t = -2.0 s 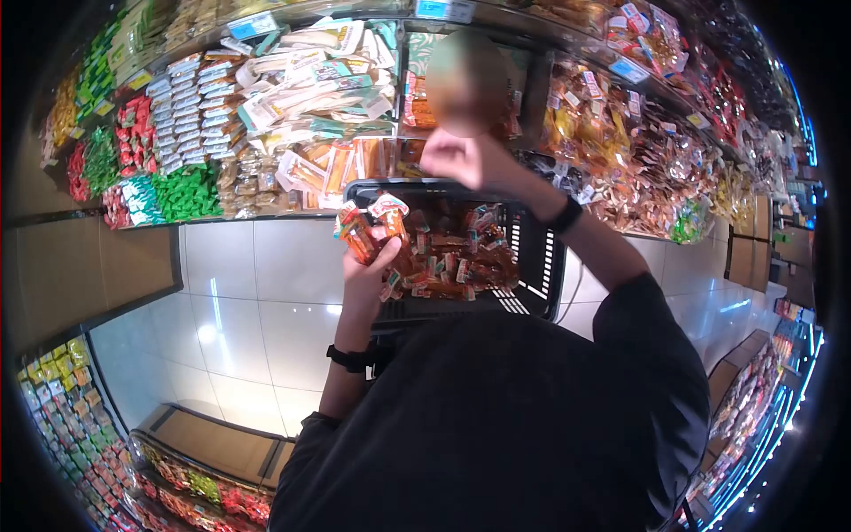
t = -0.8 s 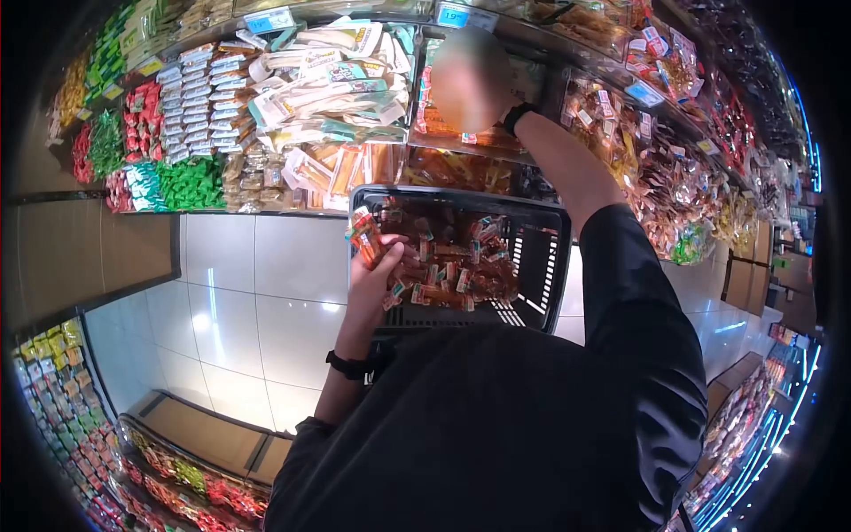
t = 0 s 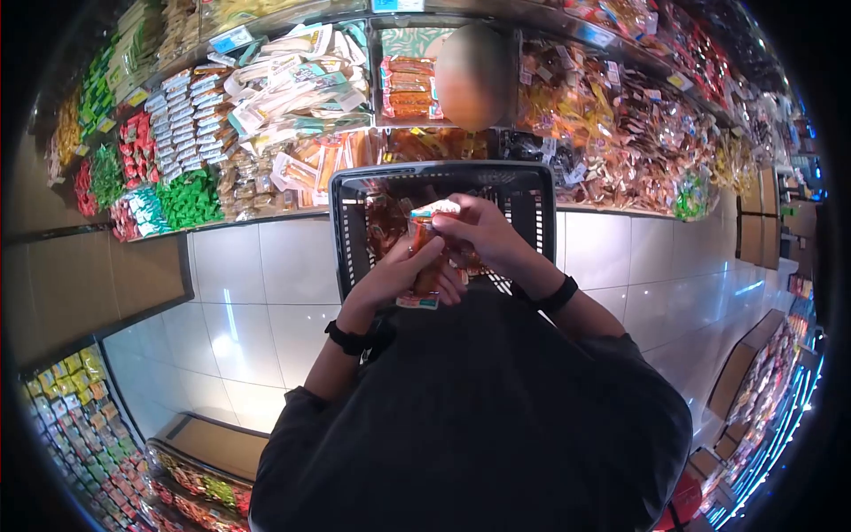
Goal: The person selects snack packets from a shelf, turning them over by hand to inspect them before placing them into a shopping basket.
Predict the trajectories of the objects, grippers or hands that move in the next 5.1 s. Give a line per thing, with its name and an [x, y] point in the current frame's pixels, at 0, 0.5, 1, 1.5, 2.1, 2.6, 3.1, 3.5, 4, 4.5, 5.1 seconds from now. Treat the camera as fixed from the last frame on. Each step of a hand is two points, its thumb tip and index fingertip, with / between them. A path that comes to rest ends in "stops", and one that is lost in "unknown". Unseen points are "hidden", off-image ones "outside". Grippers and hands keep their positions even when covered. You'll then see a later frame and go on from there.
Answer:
orange snack packet: [425, 253] [473, 280] [490, 297] [485, 308] [439, 326] [441, 342] [435, 339] [436, 336] [423, 288] [421, 298] [416, 182]
left hand: [436, 240]/[457, 260] [467, 324]/[482, 308] [465, 335]/[469, 317] [451, 344]/[437, 332] [409, 279]/[420, 296] [418, 294]/[423, 318] [409, 284]/[415, 309] [399, 284]/[417, 311] [441, 296]/[395, 207] [432, 311]/[416, 216] [410, 213]/[366, 172]
right hand: [438, 223]/[431, 222] [510, 236]/[497, 248] [518, 249]/[507, 266] [533, 247]/[519, 260] [464, 366]/[463, 356] [466, 381]/[471, 368] [462, 383]/[469, 365] [460, 377]/[465, 363] [456, 329]/[448, 342] [446, 343]/[440, 351] [433, 194]/[434, 179]

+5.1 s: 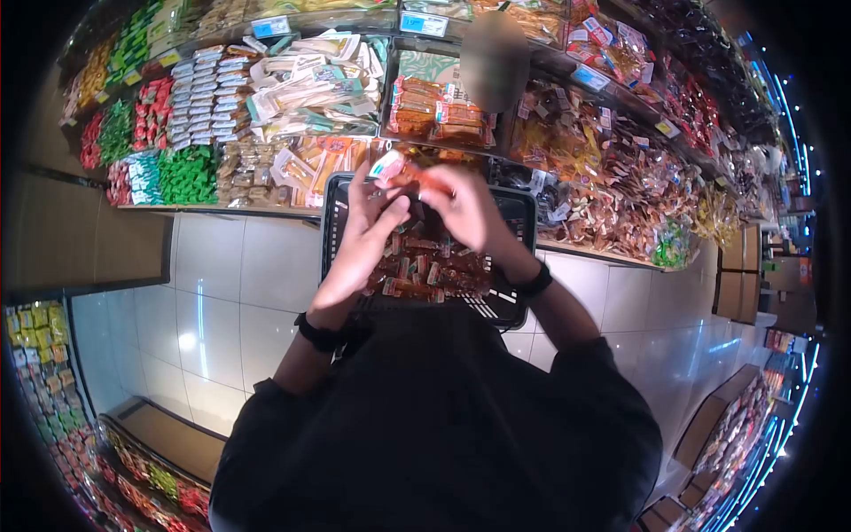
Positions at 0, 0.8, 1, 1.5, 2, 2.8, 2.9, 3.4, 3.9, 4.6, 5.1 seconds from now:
orange snack packet: hidden hidden hidden hidden hidden [356, 253] [340, 250] [322, 243] [380, 247] stops
orange snack packet: hidden hidden hidden hidden hidden hidden [398, 226] [407, 229] [419, 256] [419, 278] [427, 272]
left hand: [403, 205]/[369, 164] [346, 215]/[354, 198] [350, 217]/[359, 200] [351, 239]/[351, 239] [372, 263]/[372, 255] [364, 264]/[368, 261] [352, 256]/[357, 255] [348, 255]/[343, 253] [403, 273]/[402, 261] [402, 275]/[393, 272] [410, 279]/[398, 277]
right hand: [425, 194]/[428, 181] [472, 93]/[470, 84] [472, 102]/[470, 93] [450, 182]/[449, 173] [440, 250]/[431, 231] [402, 232]/[408, 224] [397, 228]/[407, 225] [428, 223]/[432, 225] [437, 247]/[438, 245] [446, 250]/[440, 253] [450, 254]/[441, 253]

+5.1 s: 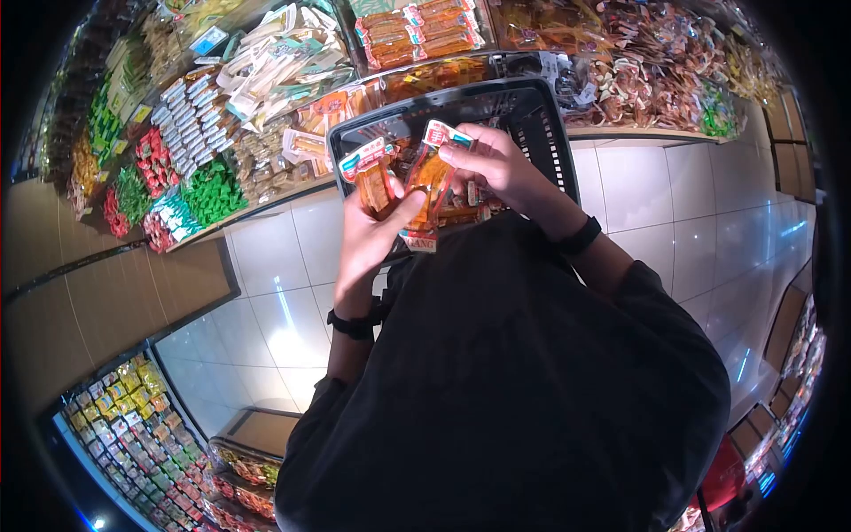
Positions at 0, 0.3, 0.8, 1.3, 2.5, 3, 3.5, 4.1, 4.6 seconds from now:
orange snack packet: [372, 181] [374, 179] [374, 181] [365, 176] [387, 202] [382, 209] [380, 197] [336, 155] [331, 161]
orange snack packet: [429, 184] [432, 180] [431, 186] [423, 190] [447, 190] [444, 198] [440, 185] [408, 39] [374, 6]
left hand: [416, 198]/[402, 200] [426, 194]/[412, 193] [406, 184]/[407, 189] [399, 179]/[403, 186] [425, 211]/[439, 187] [423, 220]/[434, 191] [414, 207]/[432, 181] [350, 153]/[368, 155] [339, 158]/[357, 164]
right hand: [444, 155]/[438, 158] [426, 173]/[415, 164] [425, 178]/[414, 166] [443, 152]/[425, 147] [446, 123]/[430, 131] [456, 126]/[432, 134] [472, 112]/[437, 122] [407, 49]/[412, 42] [372, 2]/outside

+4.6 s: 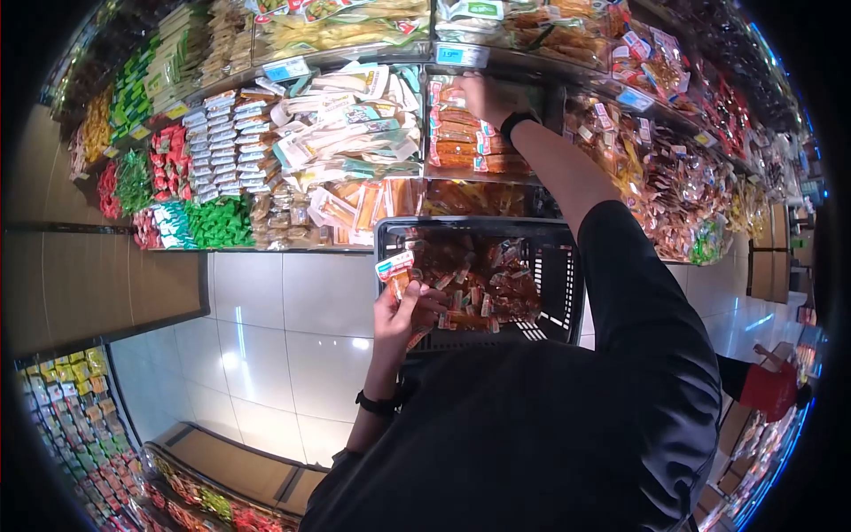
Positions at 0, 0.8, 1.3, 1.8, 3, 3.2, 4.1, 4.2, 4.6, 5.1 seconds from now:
orange snack packet: [400, 279] [497, 311] [483, 354] [501, 346] hidden hidden hidden hidden hidden hidden
orange snack packet: [453, 96] [486, 124] [486, 124] [486, 124] hidden hidden hidden hidden hidden hidden
left hand: [412, 282]/[424, 290] [501, 308]/[506, 309] [480, 321]/[497, 362] [490, 323]/[494, 332] [445, 298]/[450, 291] [437, 297]/[439, 287] [395, 295]/[381, 277] [394, 299]/[374, 281] [391, 300]/[371, 286] [389, 296]/[372, 292]
right hand: [455, 92]/[456, 86] [509, 310]/[497, 288] [527, 349]/[526, 316] [527, 345]/[515, 318] [514, 100]/[509, 98] [511, 95]/[510, 94] [539, 235]/[546, 205] [557, 276]/[578, 248] [569, 306]/[578, 305] [571, 305]/[578, 306]

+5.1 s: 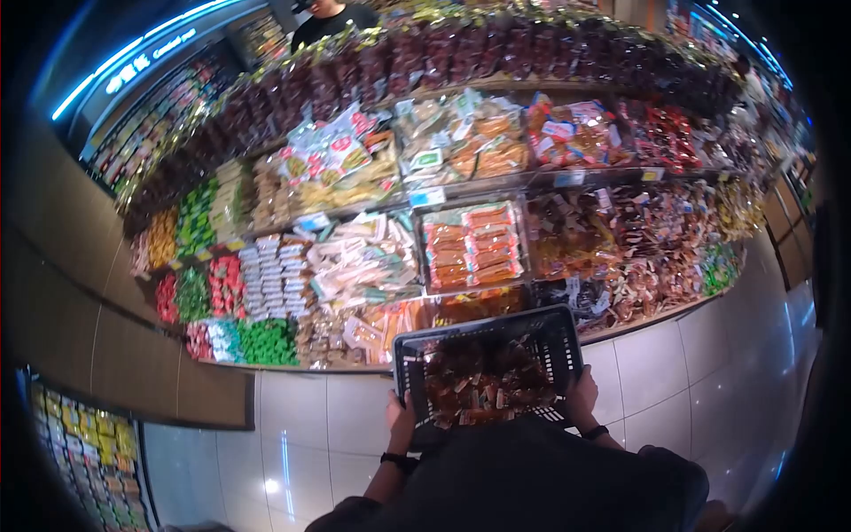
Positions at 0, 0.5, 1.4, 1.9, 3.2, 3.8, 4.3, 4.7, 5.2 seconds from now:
orange snack packet: hidden hidden hidden hidden [494, 348] [457, 369] [462, 279] [450, 275] [445, 278]
orange snack packet: hidden hidden hidden hidden hidden [442, 380] [417, 369] [412, 366] [416, 360]
orange snack packet: hidden hidden hidden hidden hidden [434, 386] [415, 382] [413, 380] [419, 370]
left hand: [407, 394]/[395, 393] [403, 391]/[388, 389] [407, 391]/[398, 393] [408, 391]/[400, 393] [416, 385]/[398, 374] [448, 365]/[457, 360] [414, 366]/[429, 365] [401, 364]/[428, 366] [412, 354]/[428, 352]
right hand: [572, 375]/[579, 374] [573, 372]/[581, 373] [531, 376]/[533, 362] [518, 394]/[516, 380] [495, 367]/[496, 371] [460, 386]/[470, 365] [471, 290]/[475, 281] [448, 280]/[449, 273] [442, 296]/[444, 298]

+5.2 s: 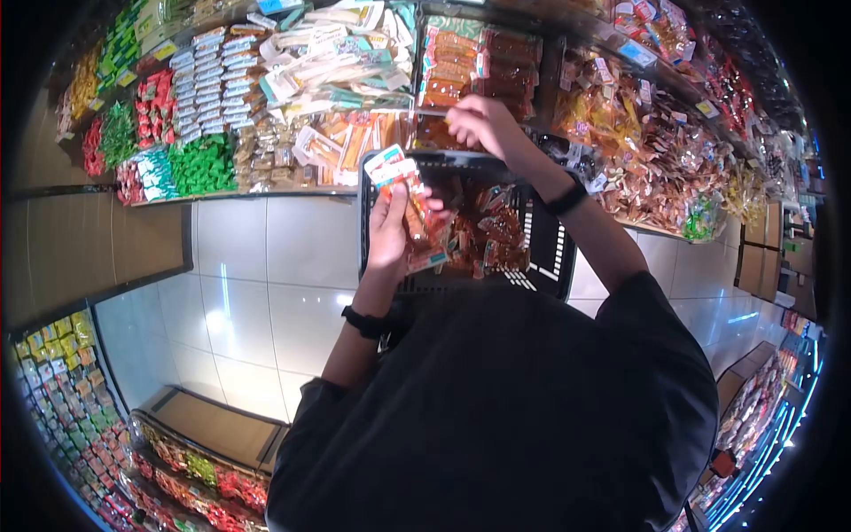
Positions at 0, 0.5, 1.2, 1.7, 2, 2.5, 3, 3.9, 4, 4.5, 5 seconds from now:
orange snack packet: [410, 199] [422, 190] [445, 187] [485, 80] [499, 99] [510, 108] [510, 108] hidden hidden hidden hidden
orange snack packet: [404, 211] [395, 185] [388, 188] [394, 191] [411, 199] [423, 193] [440, 196] [478, 84] hidden hidden hidden
left hand: [397, 187]/[420, 188] [416, 185]/[418, 174] [419, 188]/[419, 179] [422, 192]/[413, 186] [431, 194]/[427, 192] [411, 181]/[429, 182] [423, 190]/[437, 187] [362, 213]/[366, 208] [353, 222]/[358, 219] [371, 243]/[376, 242] [428, 225]/[423, 201]
right hand: [450, 116]/[450, 119] [432, 220]/[442, 196] [460, 197]/[442, 200] [498, 87]/[498, 75] [503, 106]/[500, 99] [470, 160]/[469, 162] [455, 213]/[453, 213] [471, 80]/[472, 71] [466, 141]/[467, 132] [434, 215]/[435, 199] [468, 229]/[476, 222]

